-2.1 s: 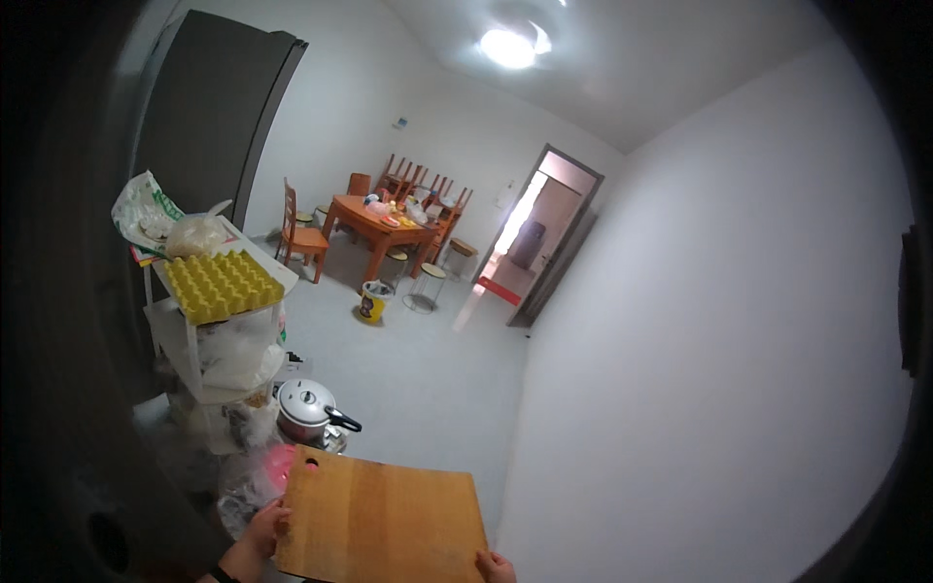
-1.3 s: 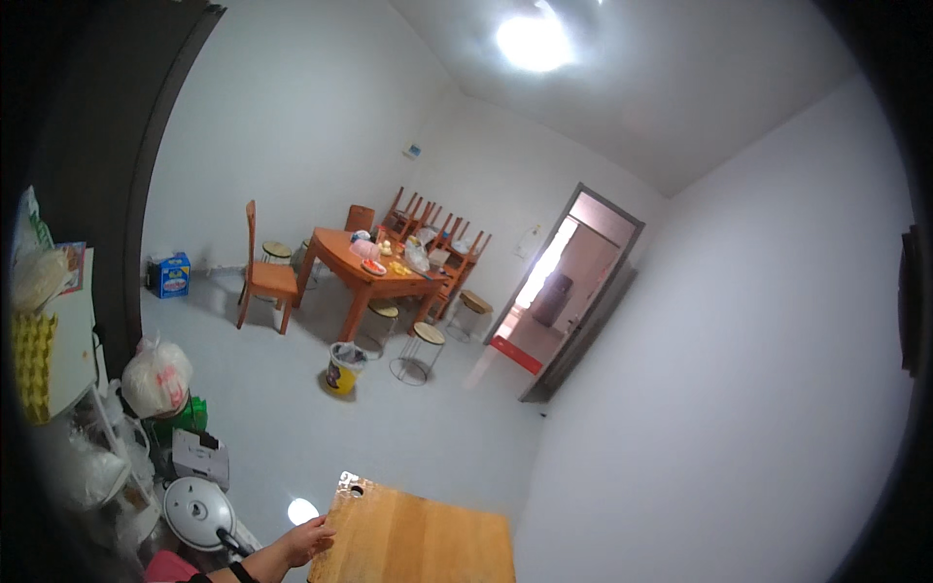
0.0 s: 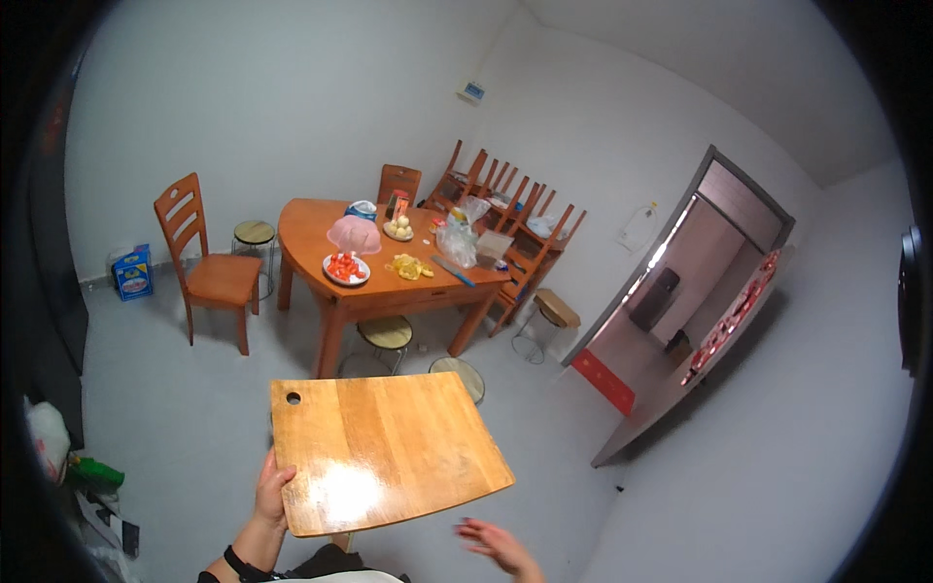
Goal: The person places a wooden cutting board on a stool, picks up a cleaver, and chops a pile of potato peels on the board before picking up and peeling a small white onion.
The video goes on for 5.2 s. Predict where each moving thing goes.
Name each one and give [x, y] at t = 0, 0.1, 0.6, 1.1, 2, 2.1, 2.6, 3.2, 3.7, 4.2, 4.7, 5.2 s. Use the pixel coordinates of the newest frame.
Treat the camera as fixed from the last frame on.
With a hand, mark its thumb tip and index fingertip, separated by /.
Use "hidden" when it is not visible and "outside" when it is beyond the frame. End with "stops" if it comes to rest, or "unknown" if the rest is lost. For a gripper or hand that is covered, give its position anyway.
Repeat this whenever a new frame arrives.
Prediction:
wooden cutting board: [386, 449] [416, 415] [444, 358] [380, 315] [339, 303] [335, 307] [301, 361] [291, 374] [298, 388] [299, 384] [303, 390] [303, 393]
left hand: [294, 469]/[296, 437] [331, 434]/[330, 403] [394, 378]/[385, 372] [370, 367]/[377, 377] [336, 359]/[359, 376] [323, 365]/[342, 387] [226, 352]/[241, 356] [215, 374]/[231, 373] [217, 390]/[231, 384] [225, 394]/[235, 384] [221, 399]/[238, 396] [225, 390]/[243, 390]
right hand: [483, 530]/[471, 520] [457, 482]/[441, 471] [473, 378]/[469, 377] [407, 329]/[406, 328] [367, 313]/[368, 313] [364, 314]/[365, 314] [362, 356]/[340, 337] [356, 372]/[336, 357] [358, 377]/[338, 363] [362, 373]/[345, 359] [370, 382]/[350, 367] [368, 385]/[346, 372]

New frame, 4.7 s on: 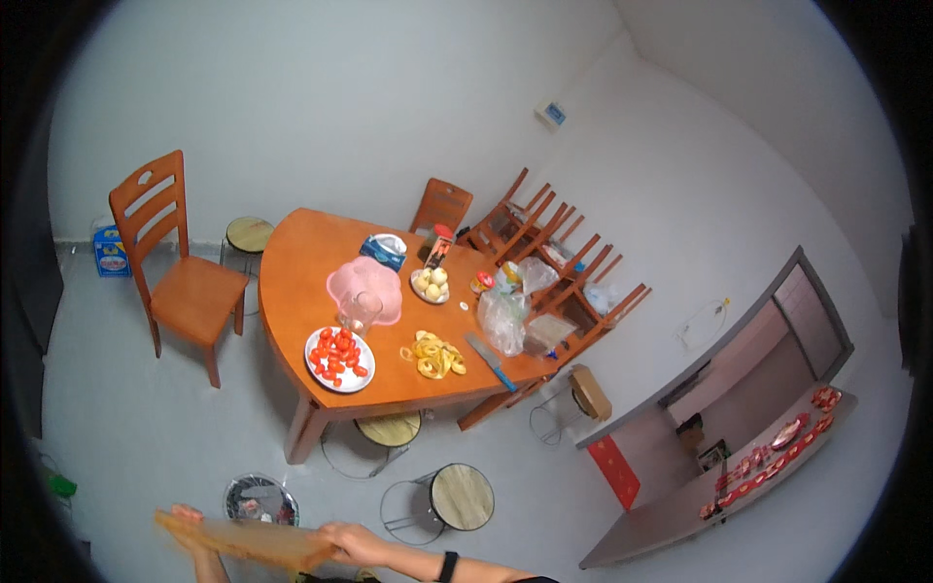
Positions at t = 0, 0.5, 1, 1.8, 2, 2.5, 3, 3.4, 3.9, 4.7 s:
wooden cutting board: [251, 542] [251, 549] [239, 528] [397, 465] [460, 438] [492, 457] [448, 448] [442, 444] [450, 438] [458, 438]
pile of yellow peels: [434, 354] [434, 354] [434, 354] [434, 354] [434, 354] [434, 354] [434, 358] [445, 368] [462, 382] [462, 415]
left hand: [155, 513]/[175, 515] [158, 512]/[179, 517] [144, 499]/[165, 508] [284, 436]/[299, 431] [370, 393]/[379, 399] [391, 355]/[378, 346] [403, 351]/[397, 335] [418, 371]/[415, 357] [443, 415]/[443, 402] [464, 418]/[467, 407]
right hand: [336, 561]/[311, 540] [334, 559]/[305, 540] [320, 551]/[289, 524] [447, 493]/[439, 486] [478, 483]/[471, 481] [503, 497]/[501, 493] [458, 493]/[458, 490] [453, 487]/[452, 482] [454, 483]/[453, 477] [458, 481]/[455, 474]

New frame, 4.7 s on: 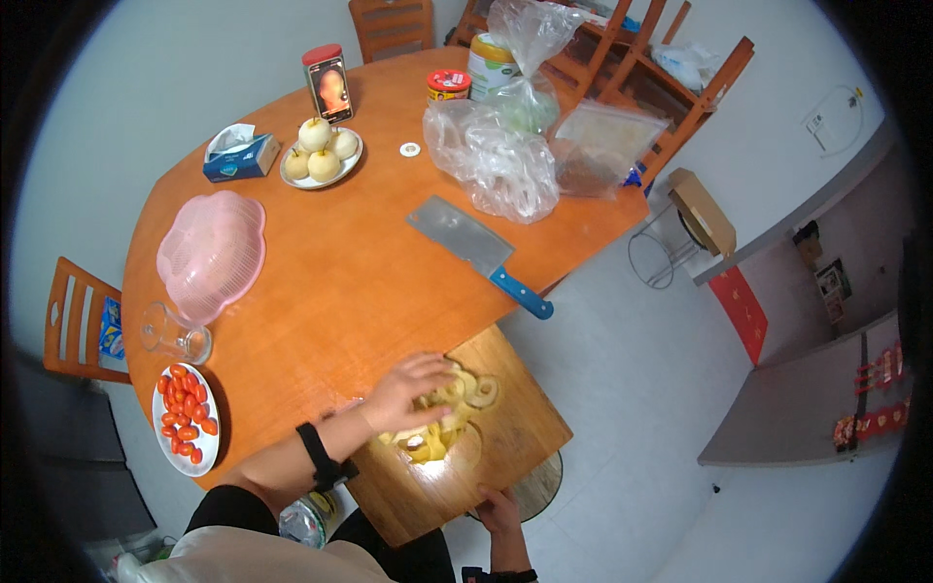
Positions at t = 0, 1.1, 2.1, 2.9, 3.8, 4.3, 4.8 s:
wooden cutting board: [455, 434] [453, 456] [366, 326] [373, 318] [340, 328] stops
pile of yellow peels: [437, 411] [344, 293] stops
cleaver with blue handle: [472, 248] [472, 248] [472, 248] [472, 248] [472, 248] [462, 238] [448, 224]
left hand: [446, 411]/[454, 380] [295, 456]/[294, 441] [349, 447]/[345, 414] [362, 439]/[351, 409] [250, 413]/[223, 389] outside outside
right hand: [478, 489]/[480, 468] [505, 524]/[510, 490] [426, 376]/[431, 415] [428, 365]/[458, 401] [486, 282]/[499, 272] [501, 282]/[504, 258] [495, 264]/[493, 235]

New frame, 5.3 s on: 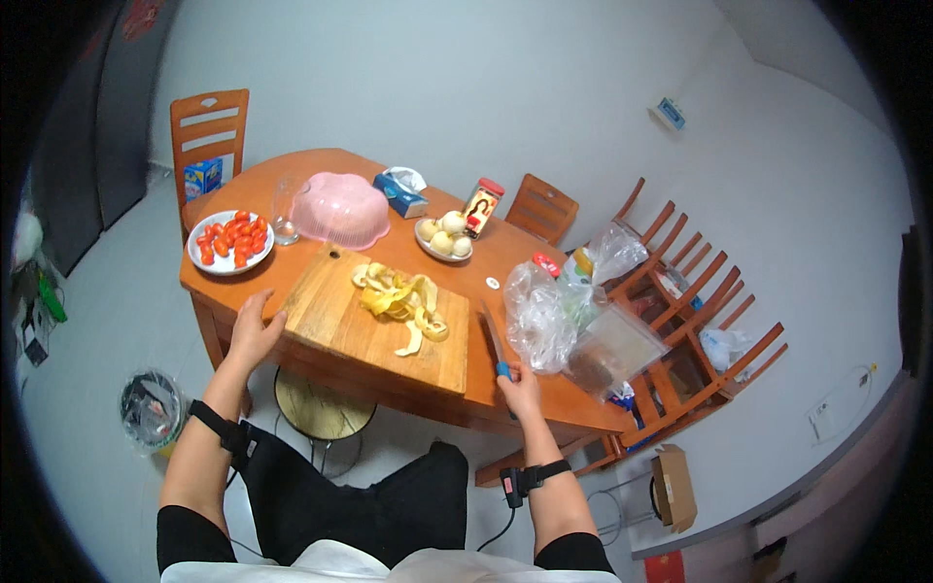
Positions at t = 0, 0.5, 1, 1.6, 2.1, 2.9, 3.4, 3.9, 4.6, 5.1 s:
pile of yellow peels: [401, 303] [401, 303] [401, 303] [401, 303] [401, 303] [401, 303] [388, 321] [381, 321] [364, 324] [362, 324]
cleaver with blue handle: [494, 341] [495, 329] [500, 328] [492, 321] [493, 327] [489, 323] [454, 309] [455, 301] [443, 312] [439, 308]
left hand: [280, 315]/[267, 292] [294, 320]/[283, 296] [292, 332]/[281, 307] [288, 343]/[275, 319] [279, 286]/[269, 264] [348, 276]/[341, 256] [421, 310]/[411, 291] [400, 336]/[385, 308] [422, 366]/[427, 347] [424, 369]/[427, 349]
right hand: [497, 377]/[506, 367] [493, 361]/[502, 351] [495, 361]/[503, 351] [490, 351]/[494, 342] [495, 355]/[495, 346] [496, 358]/[497, 344] [470, 350]/[471, 335] [481, 354]/[480, 335] [465, 349]/[475, 344] [462, 347]/[475, 343]

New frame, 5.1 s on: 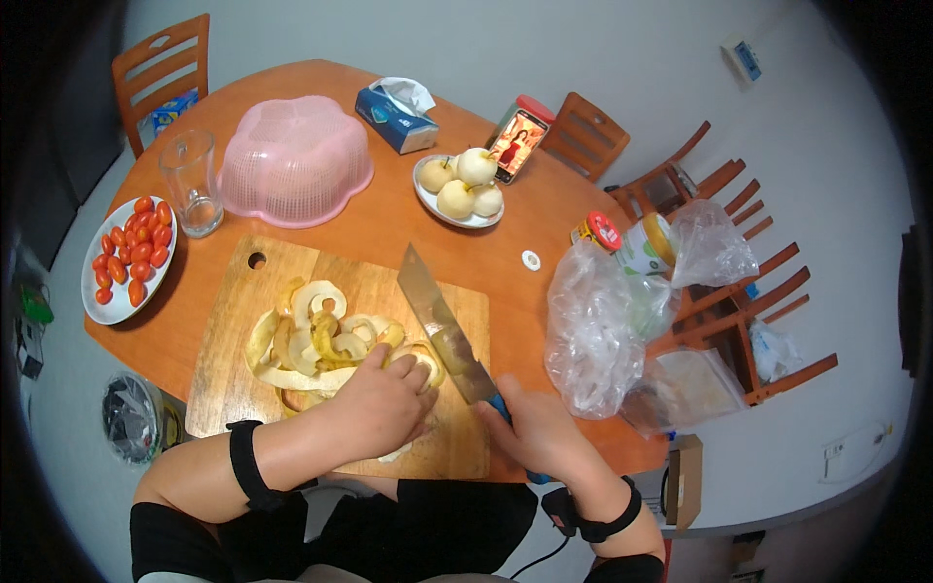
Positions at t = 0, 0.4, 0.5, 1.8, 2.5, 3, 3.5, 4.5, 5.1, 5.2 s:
cleaver with blue handle: [446, 338] [445, 339] [443, 339] [450, 343] [452, 352] [446, 352] [441, 352] [439, 355] [445, 343] [429, 351]
left hand: [421, 431]/[427, 393] [420, 436]/[425, 393] [419, 436]/[424, 395] [403, 415]/[415, 388] stops
right hand: [482, 411]/[503, 399] [472, 418]/[497, 413] [471, 419]/[496, 413] [470, 428]/[482, 397] [482, 458]/[502, 390] [473, 460]/[493, 394] [467, 461]/[486, 393] stops

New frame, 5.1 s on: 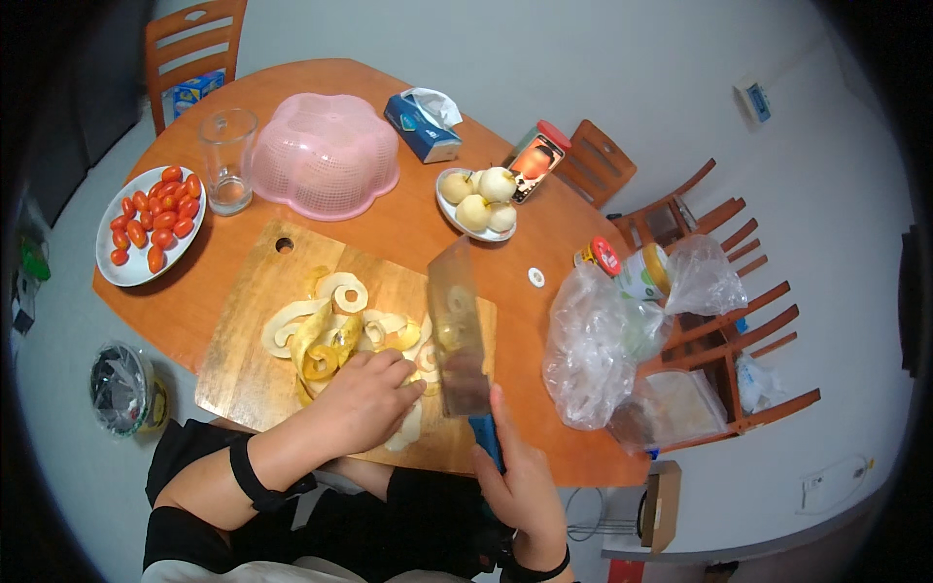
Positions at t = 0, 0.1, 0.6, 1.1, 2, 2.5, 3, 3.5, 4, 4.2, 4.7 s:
pile of yellow peels: [337, 338] [340, 339] [339, 335] [337, 336] [341, 335] [372, 342] [488, 402] [488, 402] [488, 402] [488, 402] [422, 395]
cleaver with blue handle: [461, 343] [445, 348] [433, 345] [427, 343] [433, 339] [488, 311] [561, 373] [571, 380] [570, 379] [575, 380] [492, 352]
small scrap of peel: hidden hidden hidden hidden hidden hidden [588, 324] [530, 299] [522, 260] [465, 318] hidden
left hand: [407, 409]/[421, 386] [405, 412]/[421, 387] [400, 410]/[411, 381] [388, 407]/[394, 391] [394, 407]/[396, 391] [392, 404]/[401, 384] [528, 341]/[509, 336] [533, 308]/[519, 299] [525, 256]/[507, 261] [463, 310]/[451, 307] [387, 350]/[386, 338]
right hand: [469, 453]/[492, 388] [468, 454]/[490, 388] [456, 451]/[478, 386] [455, 451]/[473, 383] [452, 440]/[470, 377] [486, 428]/[509, 376] [533, 458]/[542, 419] [548, 454]/[557, 419] [546, 448]/[554, 415] [547, 456]/[558, 418] [486, 446]/[496, 397]

